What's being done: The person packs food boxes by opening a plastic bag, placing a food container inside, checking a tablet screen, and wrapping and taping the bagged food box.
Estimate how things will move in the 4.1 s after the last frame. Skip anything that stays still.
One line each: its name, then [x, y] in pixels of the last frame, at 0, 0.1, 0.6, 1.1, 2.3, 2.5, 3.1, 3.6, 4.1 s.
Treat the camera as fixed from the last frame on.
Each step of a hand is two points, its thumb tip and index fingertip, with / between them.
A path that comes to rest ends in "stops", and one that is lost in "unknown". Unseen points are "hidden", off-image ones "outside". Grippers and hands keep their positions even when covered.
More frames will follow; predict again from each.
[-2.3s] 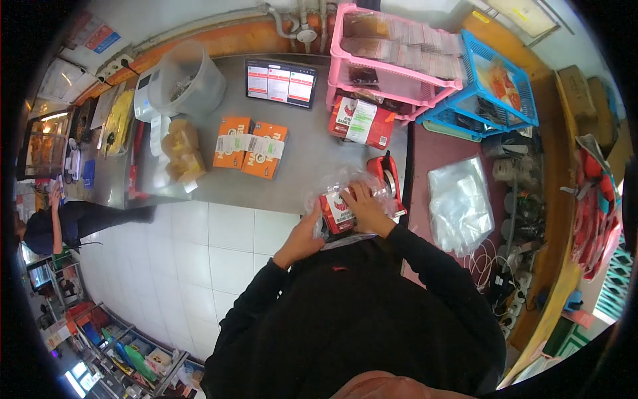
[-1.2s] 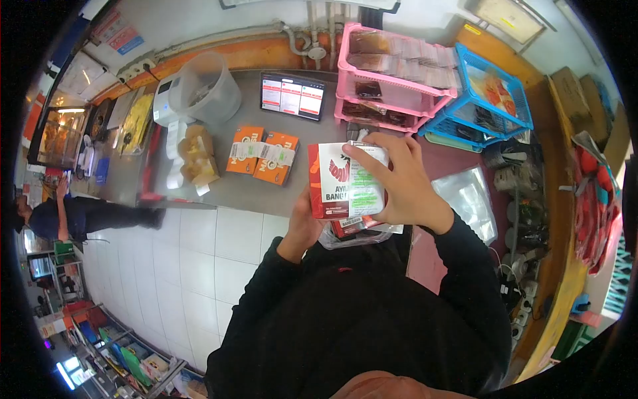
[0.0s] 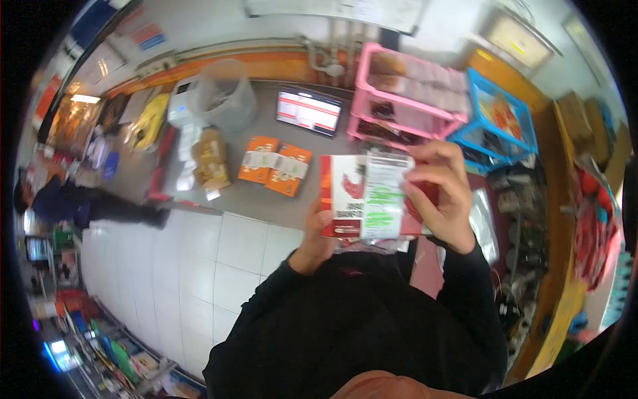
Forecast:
red food box with receipt label: [377, 197] [370, 195] [346, 202] [325, 214] [234, 269] [218, 276] [148, 212] [160, 215] [175, 233]
left hand: [329, 211]/[343, 185] [332, 214]/[342, 181] [318, 211]/[326, 194] [299, 221]/[311, 205] [212, 263]/[230, 251] [201, 270]/[220, 256] [149, 217]/[163, 201] [157, 218]/[173, 209] [135, 178]/[154, 162]
right hand: [408, 185]/[408, 173] [403, 186]/[402, 175] [373, 188]/[374, 177] [350, 200]/[347, 187] [300, 342]/[322, 338] [241, 317]/[274, 306] [135, 238]/[153, 206] [164, 239]/[158, 198] [171, 252]/[187, 222]

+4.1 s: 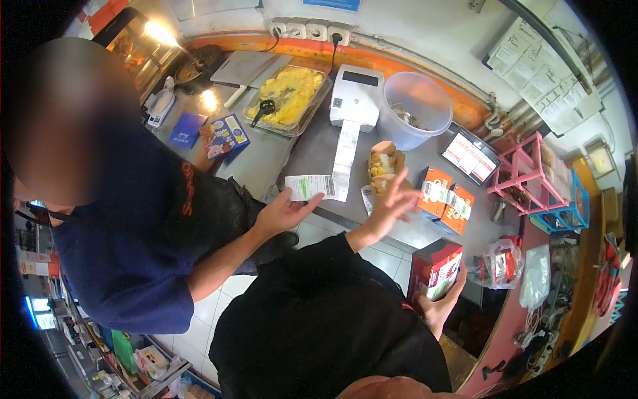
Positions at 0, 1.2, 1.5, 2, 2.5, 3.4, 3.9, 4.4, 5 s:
red food box with receipt label: [438, 271] [443, 258] [443, 265] [448, 274] [441, 273] [433, 263] [437, 265] [466, 282] [533, 309]
flat blue printed food carton: [224, 137] [224, 137] [224, 137] [224, 137] [222, 135] [228, 117] [228, 140] stops
left hand: [414, 195]/[412, 176] [241, 47]/[236, 18] [265, 25]/[232, 30] [271, 103]/[263, 100] [238, 136]/[231, 152] [250, 128]/[239, 122] [268, 157]/[253, 148] [463, 269]/[459, 275] [494, 275]/[486, 268]
right hand: [422, 293]/[461, 262] [434, 277]/[466, 248] [433, 279]/[466, 253] [437, 292]/[468, 266] [431, 292]/[462, 267] [426, 282]/[454, 255] [428, 277]/[458, 256] [457, 299]/[484, 276] [524, 319]/[542, 308]

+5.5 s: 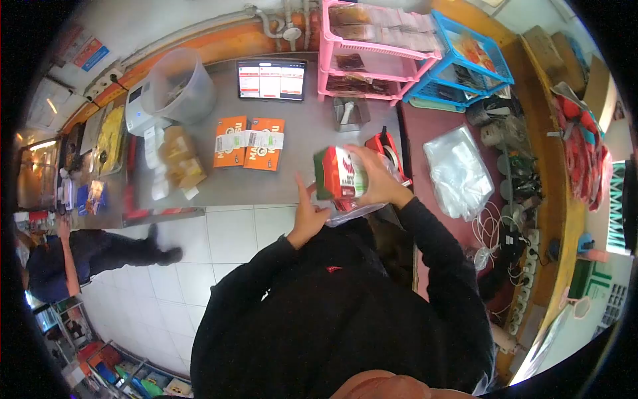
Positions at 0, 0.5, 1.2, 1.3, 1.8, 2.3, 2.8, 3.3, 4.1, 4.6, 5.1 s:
red food box with receipt label: [344, 175] [365, 188] [373, 182] [373, 182] [373, 182] [373, 182] [373, 182] [371, 180] [500, 232] [496, 244] [477, 250]
clear plastic carrier bag: [351, 206] [366, 189] [361, 187] [361, 188] [361, 185] [362, 186] [363, 184] [363, 185] [451, 251] [465, 257] [453, 262]
left hand: [327, 208]/[293, 174] [358, 215]/[316, 178] [367, 213]/[325, 188] [364, 215]/[326, 187] [360, 210]/[330, 184] [360, 215]/[326, 185] [360, 214]/[332, 181] [354, 206]/[339, 179] outside/[512, 84] outside/[531, 100] outside/[438, 57]
right hand: [354, 201]/[347, 147] [387, 206]/[363, 170] [395, 170]/[394, 164] [396, 170]/[396, 163] [398, 169]/[398, 158] [399, 176]/[400, 161] [401, 180]/[401, 167] [401, 178]/[400, 169] [553, 276]/[564, 284] [559, 292]/[545, 304] [555, 300]/[549, 296]

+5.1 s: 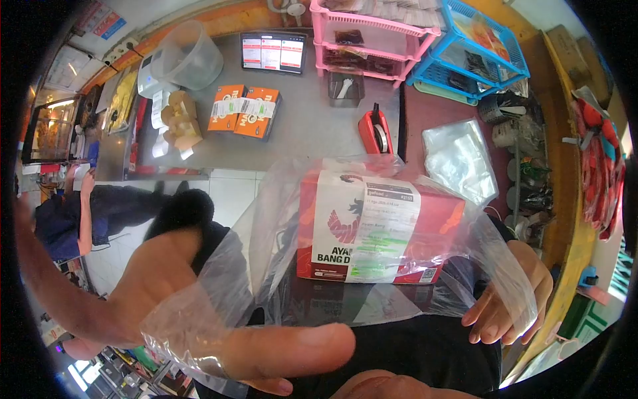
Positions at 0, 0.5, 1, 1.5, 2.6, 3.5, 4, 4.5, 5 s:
red food box with receipt label: [379, 227] [357, 172] [339, 136] stops
clear plastic carrier bag: [369, 244] [362, 139] [371, 132] [383, 136] [349, 133] [362, 136] [412, 116] stops
small clear plastic packet: hidden hidden hidden hidden hidden [535, 233] [507, 153] [464, 128] [448, 133]
left hand: [64, 340]/outside [46, 270]/[147, 22] [239, 74]/[291, 54] [349, 45]/[342, 57] [312, 58]/[315, 63] [318, 60]/[324, 60] [432, 142]/[437, 72] [486, 160]/[485, 125] [408, 107]/[370, 53]
right hand: [527, 343]/[510, 340] [514, 276]/[464, 173] [399, 115]/[382, 109] [520, 228]/[520, 232] [526, 235]/[529, 237] [553, 233]/[554, 226] [518, 150]/[523, 149] [477, 134]/[486, 124] [459, 135]/[461, 120]

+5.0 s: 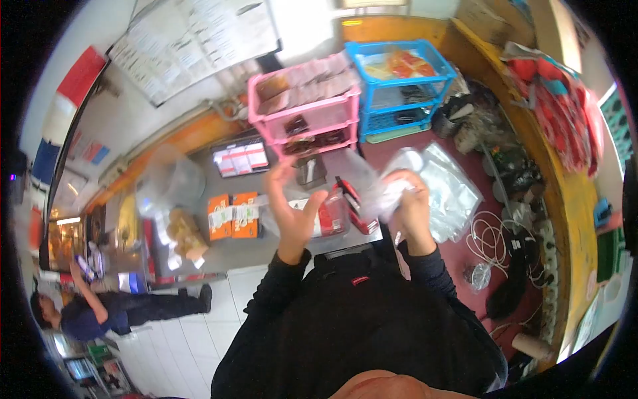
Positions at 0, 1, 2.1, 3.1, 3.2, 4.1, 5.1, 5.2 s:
clear plastic carrier bag: [318, 216] [273, 233] [304, 225] [309, 222] [304, 221] [326, 213] [308, 217] [301, 221]
wrapped black straw: hidden hidden hidden hidden hidden hidden [431, 130] [384, 147]
left hand: [330, 195]/[290, 164] [247, 237]/[251, 235] [331, 240]/[323, 210] [267, 209]/[259, 197] [254, 221]/[250, 213] [318, 222]/[311, 213] [257, 224]/[261, 218] [250, 232]/[256, 223]
right hand: [393, 187]/[388, 174] [340, 229]/[343, 214] [320, 231]/[321, 227] [316, 182]/[323, 186] [316, 176]/[325, 183] [464, 107]/[462, 103] [481, 108]/[478, 108] [439, 112]/[438, 115]

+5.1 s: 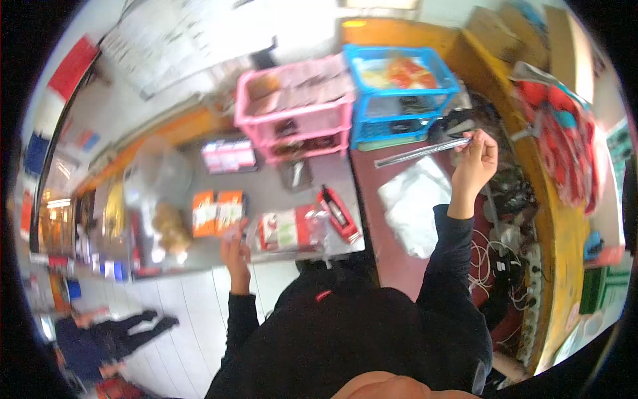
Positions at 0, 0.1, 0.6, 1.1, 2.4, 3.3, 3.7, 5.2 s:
red food box with receipt label: [288, 229] [288, 229] [288, 229] [288, 229] [288, 229] [218, 160] [253, 230] [269, 235]
clear plastic carrier bag: [286, 230] [280, 234] [266, 242] [275, 251] [289, 237] [217, 169] [250, 236] [266, 239]
wrapped black straw: [424, 152] [370, 168] hidden hidden hidden hidden hidden hidden
left hand: [236, 233]/[240, 226] [228, 241]/[235, 230] [211, 267]/[234, 242] [250, 264]/[244, 251] [306, 238]/[307, 221] [260, 243]/[247, 229] [252, 235]/[246, 229] [275, 239]/[269, 239]
right hand: [481, 134]/[478, 133] [433, 138]/[432, 140] [267, 267]/[256, 255] [319, 246]/[313, 237] [298, 244]/[293, 229] [231, 146]/[220, 130] [254, 231]/[253, 227] [332, 158]/[332, 157]

